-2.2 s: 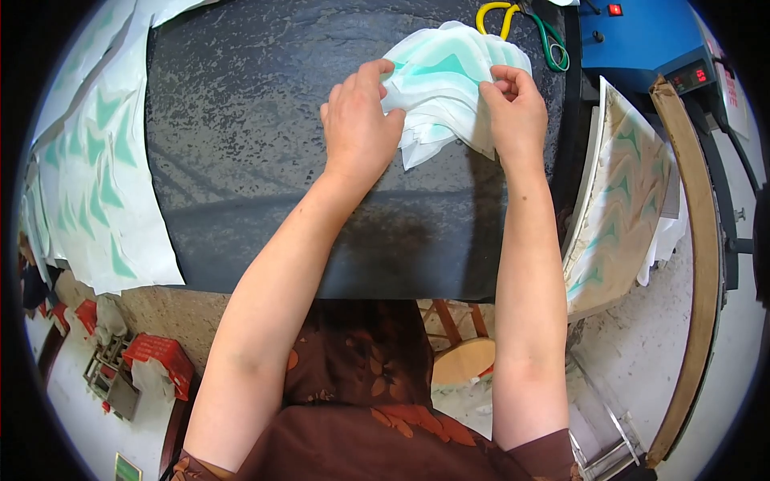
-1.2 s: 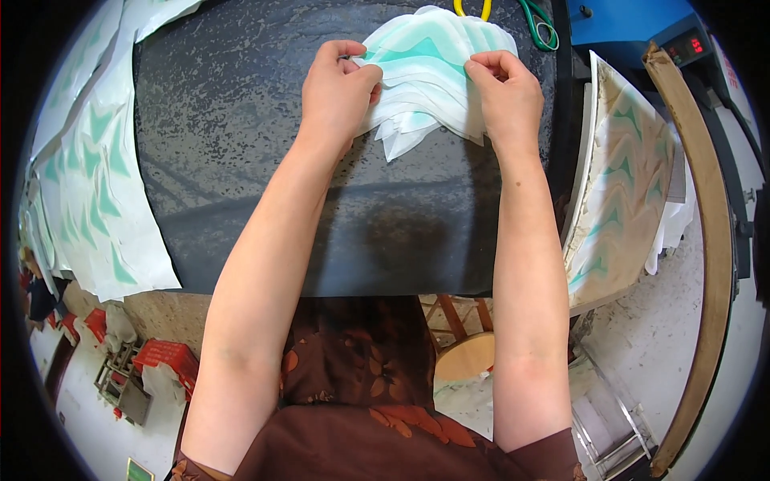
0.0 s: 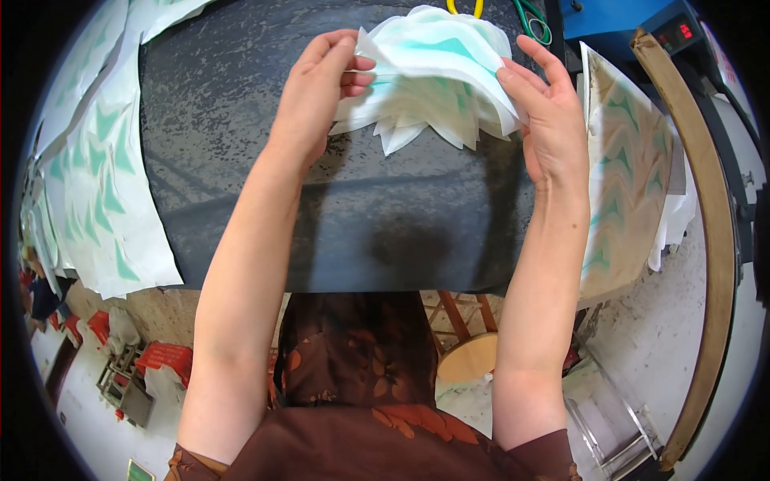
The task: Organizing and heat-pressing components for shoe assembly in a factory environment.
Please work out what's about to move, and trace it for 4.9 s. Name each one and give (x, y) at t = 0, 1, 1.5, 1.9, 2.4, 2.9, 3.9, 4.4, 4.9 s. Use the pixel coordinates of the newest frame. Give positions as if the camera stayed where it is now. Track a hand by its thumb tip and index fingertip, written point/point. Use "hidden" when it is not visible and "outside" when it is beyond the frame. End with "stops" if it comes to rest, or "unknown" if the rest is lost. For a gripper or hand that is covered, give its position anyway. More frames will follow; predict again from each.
white and green shoe piece: (445, 51) (562, 220) (621, 271) (642, 205) (640, 201) (641, 215) stops
white and green shoe piece: hidden (394, 74) (394, 74) (394, 74) (394, 74) (394, 74) (413, 60) (423, 95) (521, 230)
left hand: (351, 45)/(363, 37) (522, 238)/(528, 192) (571, 333)/(598, 300) (522, 334)/(534, 314) (477, 313)/(483, 291) (355, 116)/(327, 81) (374, 54)/(378, 33) (342, 45)/(376, 32) (449, 224)/(439, 216)
right hand: (502, 69)/(520, 44) (599, 253)/(619, 213) (643, 265)/(652, 243) (653, 214)/(659, 199) (651, 209)/(659, 198) (506, 183)/(503, 147) (461, 86)/(462, 76) (472, 111)/(450, 108) (536, 219)/(527, 212)

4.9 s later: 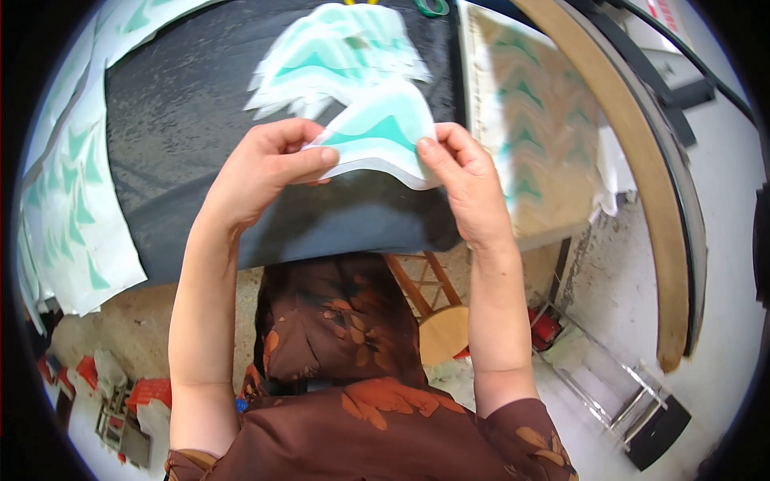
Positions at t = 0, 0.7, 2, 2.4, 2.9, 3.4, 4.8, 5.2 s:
white and green shoe piece: (385, 130) (568, 182) (576, 189) stops
white paper sheet with blue print: hidden hidden (605, 142) (605, 142) (598, 72) (669, 111) (606, 408) (571, 382)
left hand: (339, 154)/(336, 154) (387, 285)/(386, 274) (364, 295)/(360, 282) (387, 272)/(381, 256) (490, 265)/(481, 248) (512, 268)/(505, 251) (566, 411)/(576, 408) (489, 383)/(510, 367)
right hand: (426, 141)/(420, 140) (589, 189)/(585, 189) (572, 181)/(572, 178) (587, 187)/(591, 181) (568, 89)/(559, 81) (726, 211)/(733, 204) (560, 421)/(577, 402) (597, 402)/(609, 393)

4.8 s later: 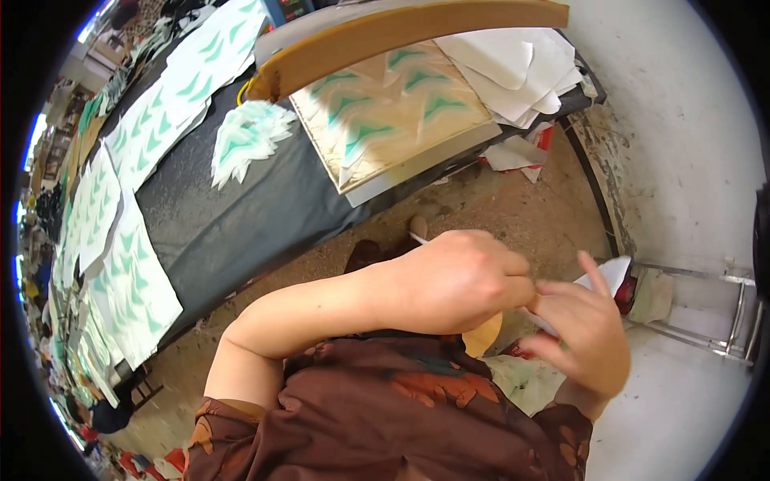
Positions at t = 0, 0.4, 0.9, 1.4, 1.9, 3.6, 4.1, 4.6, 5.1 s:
white paper sheet with blue print: (596, 281) (528, 277) (446, 232) (399, 109) (397, 101) (330, 128) (335, 122) (302, 143) (302, 143)
heat press lid with lever handle: (385, 26) (385, 26) (385, 26) (385, 26) (385, 26) hidden hidden (346, 61) (309, 118)
left hand: (505, 304)/(517, 293) (398, 302)/(421, 279) (327, 249)/(331, 239) (273, 117)/(278, 113) (261, 97)/(256, 91) (342, 189)/(323, 171) (339, 194)/(322, 175) (292, 223)/(285, 217) (313, 219)/(306, 209)
right hand: (542, 337)/(546, 297) (621, 300)/(631, 277) (626, 203)/(628, 193) (526, 47)/(526, 45) (481, 8)/(483, 8) unknown

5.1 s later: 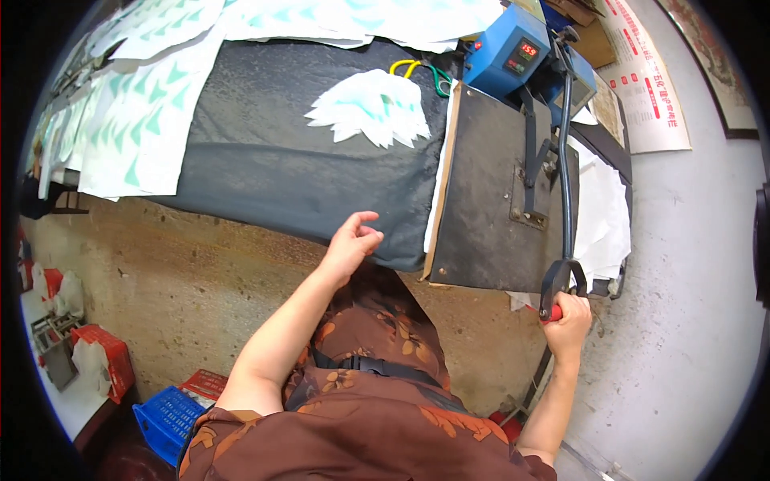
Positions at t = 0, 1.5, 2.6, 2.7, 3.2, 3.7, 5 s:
left hand: (381, 235)/(377, 218) (284, 313)/(286, 303) (289, 317)/(298, 291) (287, 327)/(300, 298) (298, 345)/(296, 338) (295, 341)/(294, 337) (295, 339)/(291, 329)
right hand: (552, 308)/(558, 311) (590, 282)/(589, 270) (560, 263)/(557, 252) stops

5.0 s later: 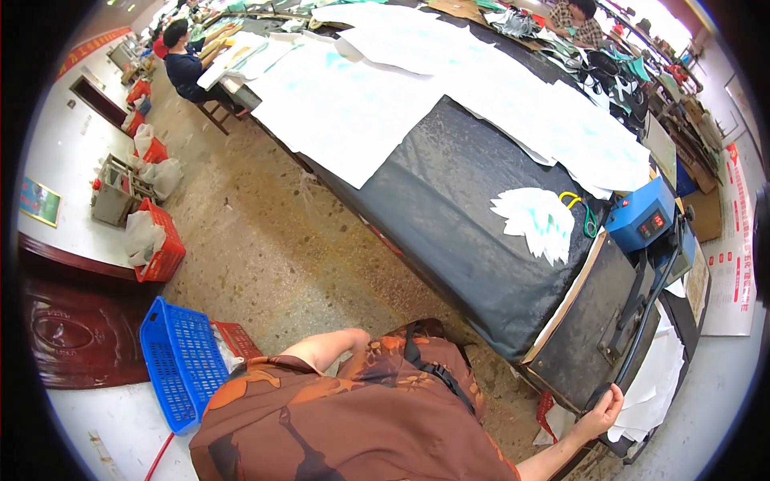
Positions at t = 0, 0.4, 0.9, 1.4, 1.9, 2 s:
left hand: (364, 359)/(364, 350) (361, 358)/(364, 351) (363, 354)/(364, 348) (367, 355)/(366, 348) (369, 352)/(379, 339) (367, 352)/(382, 337)

